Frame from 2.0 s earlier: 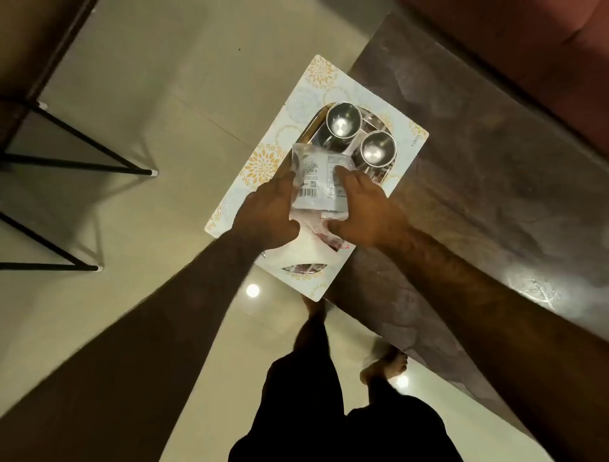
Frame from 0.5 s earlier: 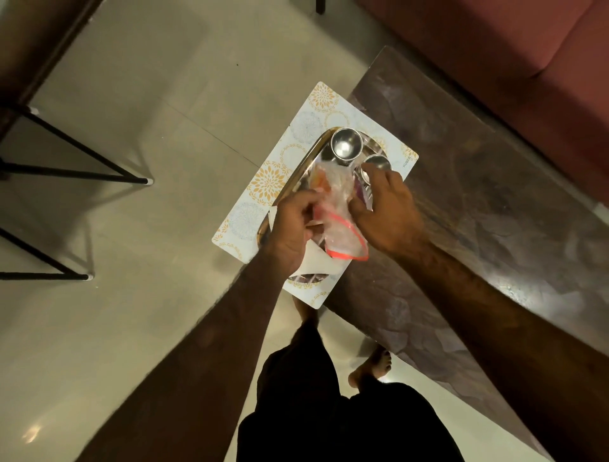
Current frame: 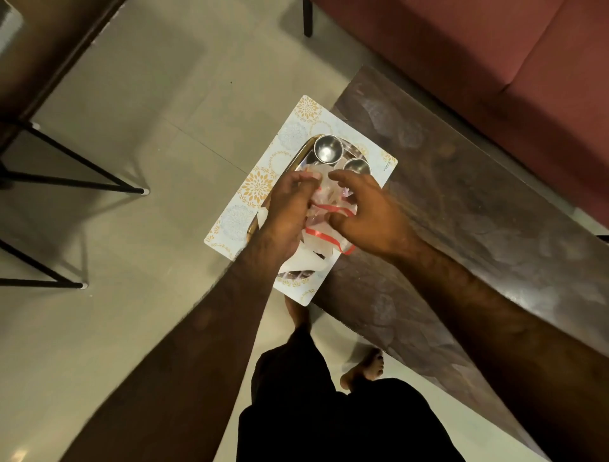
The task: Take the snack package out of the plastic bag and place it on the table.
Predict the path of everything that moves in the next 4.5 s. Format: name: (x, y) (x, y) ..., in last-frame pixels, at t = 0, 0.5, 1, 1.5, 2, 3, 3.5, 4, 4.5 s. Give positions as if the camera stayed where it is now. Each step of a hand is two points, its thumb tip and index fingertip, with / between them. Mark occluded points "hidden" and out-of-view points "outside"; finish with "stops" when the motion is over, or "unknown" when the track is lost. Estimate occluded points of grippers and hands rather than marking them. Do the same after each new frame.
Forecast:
clear plastic bag with red rim: (328, 210) (337, 205) (334, 206) (340, 213) (358, 214) (323, 211) (338, 198) (330, 185) (322, 186)
orange Kurkure snack packet: (311, 191) (320, 203) (325, 207) (333, 222) (324, 222) (369, 210) (439, 218) (402, 234) (374, 216)
pink Tedhe Medhe snack packet: hidden (336, 195) (335, 194) (339, 198) (338, 196) (322, 215) (338, 206) (339, 198) (337, 197)
left hand: (315, 177)/(315, 176) (282, 210)/(305, 209) (311, 224)/(318, 171) (305, 228)/(322, 180) (309, 231)/(319, 175) (319, 214)/(318, 155) (304, 197)/(298, 150) (295, 188)/(299, 142) (286, 192)/(297, 145)
right hand: (323, 210)/(329, 171) (375, 171)/(373, 166) (355, 204)/(342, 187) (339, 251)/(339, 180) (321, 229)/(329, 210) (358, 216)/(360, 196) (434, 226)/(429, 213) (403, 243)/(401, 232) (374, 226)/(379, 217)

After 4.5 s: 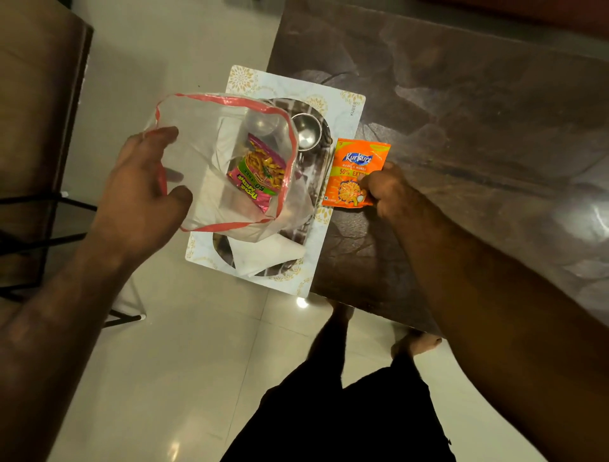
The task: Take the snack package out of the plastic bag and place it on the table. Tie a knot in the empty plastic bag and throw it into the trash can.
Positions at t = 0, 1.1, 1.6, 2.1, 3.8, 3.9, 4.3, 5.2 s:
clear plastic bag with red rim: (231, 167) (236, 177) (224, 162) (224, 167) (225, 149) (214, 139) (200, 89) (391, 168)
pink Tedhe Medhe snack packet: (257, 173) (262, 189) (270, 197) (259, 162) (345, 233) (342, 234) (347, 231) (347, 231)
left hand: (182, 190)/(173, 129) (180, 213)/(177, 140) (194, 203)/(175, 139) (163, 115)/(180, 113) (144, 150)/(142, 81) (122, 139)/(120, 58) outside/(98, 49) (378, 162)/(422, 82)
right hand: (356, 186)/(362, 173) (240, 188)/(236, 161) (250, 191)/(239, 153) (203, 171)/(230, 147) (331, 259)/(331, 210) (326, 265)/(327, 212) (294, 187)/(334, 69) (372, 202)/(374, 103)

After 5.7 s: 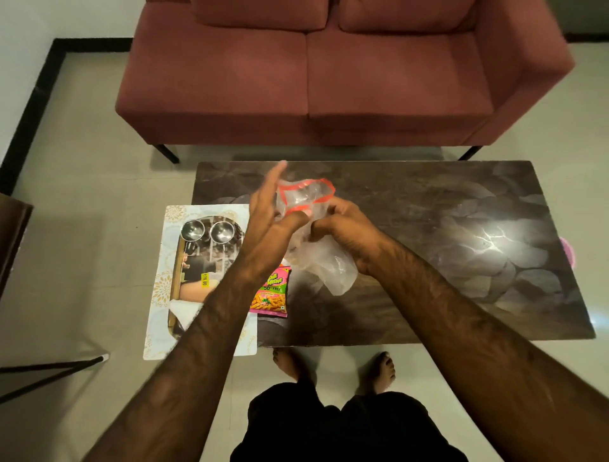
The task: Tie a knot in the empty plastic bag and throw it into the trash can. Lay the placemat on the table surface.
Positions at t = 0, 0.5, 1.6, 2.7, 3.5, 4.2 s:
clear plastic bag with red rim: (314, 233) (443, 261) (582, 233) outside (596, 245) hidden
left hand: (305, 214)/(292, 171) (459, 294)/(455, 236) (589, 240)/outside outside/(607, 235) (576, 253)/(588, 240) (423, 230)/(421, 200)
right hand: (312, 238)/(300, 216) (435, 245)/(423, 247) (584, 239)/(590, 223) outside (597, 255)/(606, 236) (436, 225)/(434, 201)

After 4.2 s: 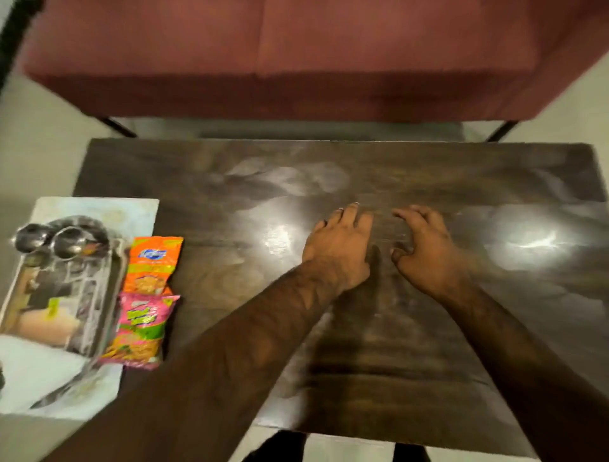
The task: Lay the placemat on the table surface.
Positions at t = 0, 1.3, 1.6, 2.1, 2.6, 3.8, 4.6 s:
orange Kurkure snack packet: (151, 265) (151, 265) (151, 265) (149, 266) (129, 287) (83, 310) (88, 308)
pink Tedhe Medhe snack packet: (141, 330) (141, 335) (107, 342) (11, 313) (14, 310) (22, 308) (33, 302)
white floral placemat: (71, 305) (71, 305) (71, 305) (71, 305) (71, 305) (71, 305) outside
left hand: (363, 262)/(368, 209) (135, 344)/(126, 321) (92, 339)/(95, 319) (1, 311)/outside outside/(7, 293) outside/(10, 306) outside
right hand: (393, 252)/(396, 209) (144, 318)/(135, 315) (123, 293)/(105, 294) (127, 270)/(182, 254) (129, 297)/(143, 286) (86, 316)/(103, 299) (84, 312)/(108, 300)

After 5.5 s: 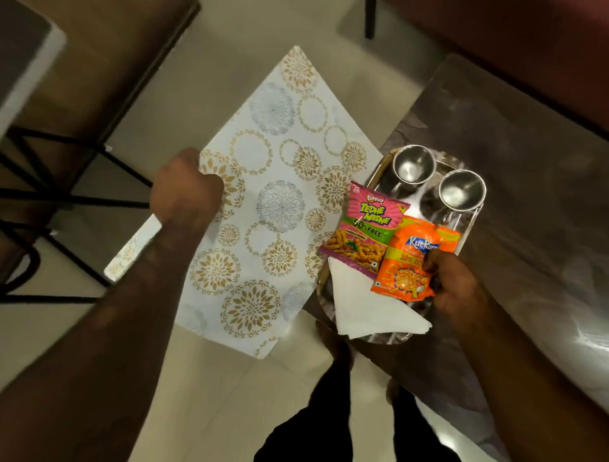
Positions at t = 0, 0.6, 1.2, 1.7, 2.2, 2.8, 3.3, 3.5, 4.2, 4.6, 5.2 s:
orange Kurkure snack packet: (415, 259) (431, 267) stops
white floral placemat: (271, 205) (216, 233) (273, 226) (357, 286) (541, 312) outside outside outside outside outside outside
steel serving tray: (402, 246) (408, 229) stops
left hand: (199, 181)/(200, 172) (117, 177)/(129, 166) outside (258, 182)/(255, 208) (451, 312)/(441, 264) outside outside outside outside outside outside
right hand: (425, 272)/(421, 264) (446, 250)/(450, 236) (510, 62)/(486, 86) outside outside outside outside outside outside outside outside

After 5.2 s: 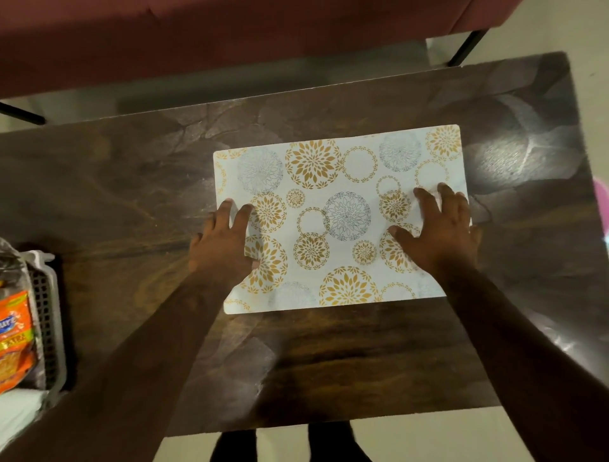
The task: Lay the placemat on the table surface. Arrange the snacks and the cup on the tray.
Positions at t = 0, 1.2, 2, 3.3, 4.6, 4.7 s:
orange Kurkure snack packet: (14, 341) (14, 341) (14, 341) (14, 341) (100, 326) (96, 326)
steel serving tray: (13, 305) (13, 305) (13, 305) (38, 328) (115, 312) (111, 312)
white perforated plastic basket: (45, 322) (45, 322) (45, 322) (69, 330) (37, 352) (36, 352)
left hand: (260, 261)/(247, 203) (241, 262)/(221, 204) outside outside outside outside
right hand: (391, 226)/(422, 187) (364, 230)/(391, 187) (66, 310)/(70, 276) (69, 327)/(66, 314) (144, 318)/(147, 306) (141, 317)/(143, 305)

